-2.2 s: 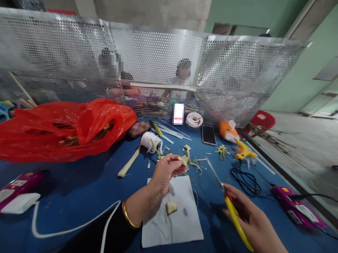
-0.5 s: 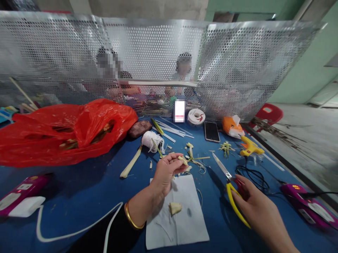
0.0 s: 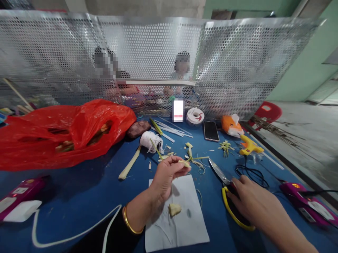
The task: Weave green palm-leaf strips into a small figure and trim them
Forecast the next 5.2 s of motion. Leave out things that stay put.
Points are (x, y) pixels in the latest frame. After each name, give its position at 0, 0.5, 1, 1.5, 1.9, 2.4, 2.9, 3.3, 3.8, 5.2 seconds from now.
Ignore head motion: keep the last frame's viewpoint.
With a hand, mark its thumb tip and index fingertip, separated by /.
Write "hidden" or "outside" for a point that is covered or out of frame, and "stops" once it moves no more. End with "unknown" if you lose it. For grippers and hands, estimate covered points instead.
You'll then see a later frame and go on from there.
red and yellow handled scissors: (227, 185) (225, 172) stops
small pale leaf piece: (185, 164) (188, 167) (190, 167) (192, 163) (204, 150) (200, 151) (209, 145) (183, 160) (188, 155) (184, 160)
woven palm-leaf figure: (191, 157) (191, 157) (191, 157) (191, 157) (192, 157) (192, 158) (177, 151) (179, 161) (187, 161) (186, 162)
left hand: (186, 162)/(183, 162) (190, 166)/(185, 165) (190, 166)/(186, 166) (188, 163)/(188, 165) (188, 161)/(190, 156) (192, 158)/(194, 157) (179, 149)/(175, 149) (180, 157)/(178, 161) (189, 163)/(189, 160) (192, 167)/(191, 166)
right hand: (227, 187)/(229, 188) (188, 169)/(186, 167) (191, 167)/(188, 169) (198, 161)/(196, 165) (206, 150)/(206, 154) (204, 152)/(204, 156) (211, 148)/(210, 149) (186, 160)/(186, 164) (191, 154)/(191, 159) (189, 160)/(186, 160)

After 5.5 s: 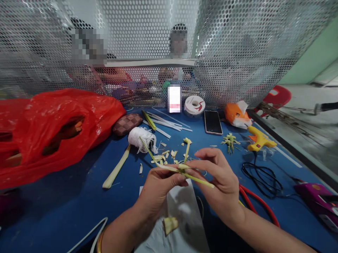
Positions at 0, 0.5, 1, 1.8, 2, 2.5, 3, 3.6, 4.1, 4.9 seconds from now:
small pale leaf piece: (183, 167) (177, 166) (177, 167) (178, 169) (180, 169) (178, 171) (179, 173) hidden hidden hidden
left hand: (187, 175)/(187, 171) (185, 171)/(184, 168) (185, 170)/(186, 170) (183, 172)/(184, 178) (187, 173)/(186, 176) (186, 176)/(178, 170) (188, 178)/(180, 172) (187, 172)/(180, 173) (185, 172)/(179, 173) (182, 174)/(179, 176)
right hand: (190, 169)/(185, 167) (190, 170)/(178, 167) (190, 170)/(180, 170) (184, 170)/(184, 168) (185, 168)/(184, 171) (185, 168)/(183, 177) (185, 168)/(185, 176) (184, 168)/(186, 175) (183, 168)/(188, 173) (182, 169)/(186, 176)

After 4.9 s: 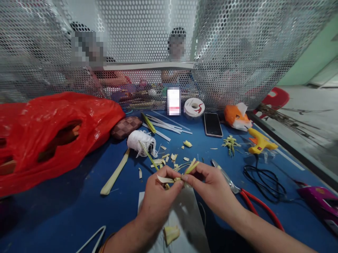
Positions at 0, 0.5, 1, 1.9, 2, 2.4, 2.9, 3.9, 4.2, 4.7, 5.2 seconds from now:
woven palm-leaf figure: (181, 179) (184, 178) (183, 180) (187, 172) (187, 173) (186, 175) (184, 177) stops
left hand: (183, 180)/(180, 182) (188, 180)/(184, 179) (190, 181)/(184, 182) (185, 172)/(184, 178) (186, 173)/(184, 178) (187, 177)/(187, 180) (188, 178)/(180, 174) (189, 182)/(180, 177) (187, 177)/(186, 179) stops
right hand: (183, 174)/(187, 182) (185, 171)/(189, 180) (182, 175)/(186, 180) (186, 164)/(188, 172) (185, 165)/(188, 173) (185, 167)/(187, 174) (180, 171)/(185, 176) (181, 173)/(186, 179) (183, 170)/(188, 179) (182, 171)/(185, 176) (182, 172)/(185, 178)

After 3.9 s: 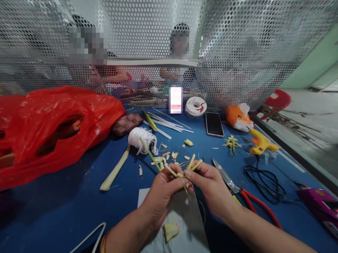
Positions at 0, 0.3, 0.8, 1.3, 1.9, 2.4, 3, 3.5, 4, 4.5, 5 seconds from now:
woven palm-leaf figure: (185, 176) (185, 176) (185, 175) (186, 175) (183, 174) (185, 176) (136, 148) (122, 151) (118, 152) (120, 151) (118, 149)
white thread spool: (142, 140) (142, 140) (142, 140) (142, 140) (142, 140) (142, 140) (142, 140) (142, 140) (141, 142) (139, 134) (139, 140)
long green palm-leaf strip: (156, 163) (156, 163) (156, 163) (156, 163) (156, 163) (156, 163) (156, 163) (153, 159) (161, 161) (171, 164) (183, 167)
left hand: (190, 180)/(181, 175) (188, 175)/(187, 177) (187, 173)/(184, 179) (189, 175)/(186, 178) (185, 173)/(184, 177) (188, 176)/(187, 179) (138, 145)/(137, 147) (123, 147)/(124, 148) (119, 148)/(121, 149) (120, 147)/(122, 149) (117, 146)/(117, 147)
right hand: (183, 171)/(187, 177) (184, 168)/(189, 177) (183, 169)/(186, 174) (183, 169)/(186, 176) (183, 172)/(184, 170) (184, 172)/(186, 173) (189, 167)/(185, 163) (155, 160)/(156, 156) (148, 153)/(147, 135) (142, 143)/(140, 127) (155, 129)/(154, 131)

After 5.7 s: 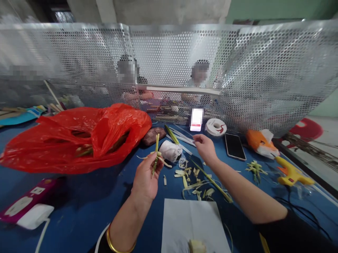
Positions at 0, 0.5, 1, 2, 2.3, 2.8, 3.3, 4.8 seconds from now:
woven palm-leaf figure: (157, 155) (157, 155) (165, 158) (169, 161) (159, 156) (152, 157) (169, 162) (161, 158)
white thread spool: (171, 151) (168, 149) (173, 152) (182, 154) (179, 154) (174, 151) (170, 159) (170, 159)
left hand: (156, 153)/(156, 154) (157, 153)/(157, 154) (166, 156)/(164, 155) (171, 160)/(168, 158) (159, 156)/(160, 154) (151, 152)/(151, 152) (168, 160)/(170, 158) (161, 156)/(164, 152)
right hand: (192, 141)/(189, 139) (168, 155)/(172, 145) (174, 161)/(176, 140) (199, 136)/(200, 140) (207, 136)/(210, 139) (189, 175)/(195, 180) (192, 158)/(194, 164) (180, 123)/(183, 128)

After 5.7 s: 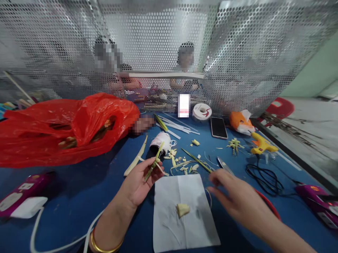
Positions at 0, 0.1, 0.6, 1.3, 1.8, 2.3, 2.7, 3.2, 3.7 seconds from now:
red and yellow handled scissors: (235, 180) (238, 186) (245, 180) (180, 162) (175, 149) (188, 142) (179, 158) (176, 152) (182, 152)
woven palm-leaf figure: (155, 162) (155, 163) (150, 160) (143, 155) (139, 156) (137, 156) stops
left hand: (156, 160)/(158, 159) (155, 161)/(157, 161) (149, 157)/(152, 157) (142, 155)/(145, 154) (140, 154)/(141, 155) (138, 154)/(138, 156) stops
right hand: (211, 185)/(212, 185) (231, 189)/(231, 183) (251, 191)/(251, 176) (184, 163)/(181, 173) (180, 141)/(176, 155) (190, 137)/(184, 147) (185, 152)/(180, 167) (180, 145)/(178, 159) (190, 148)/(182, 161)

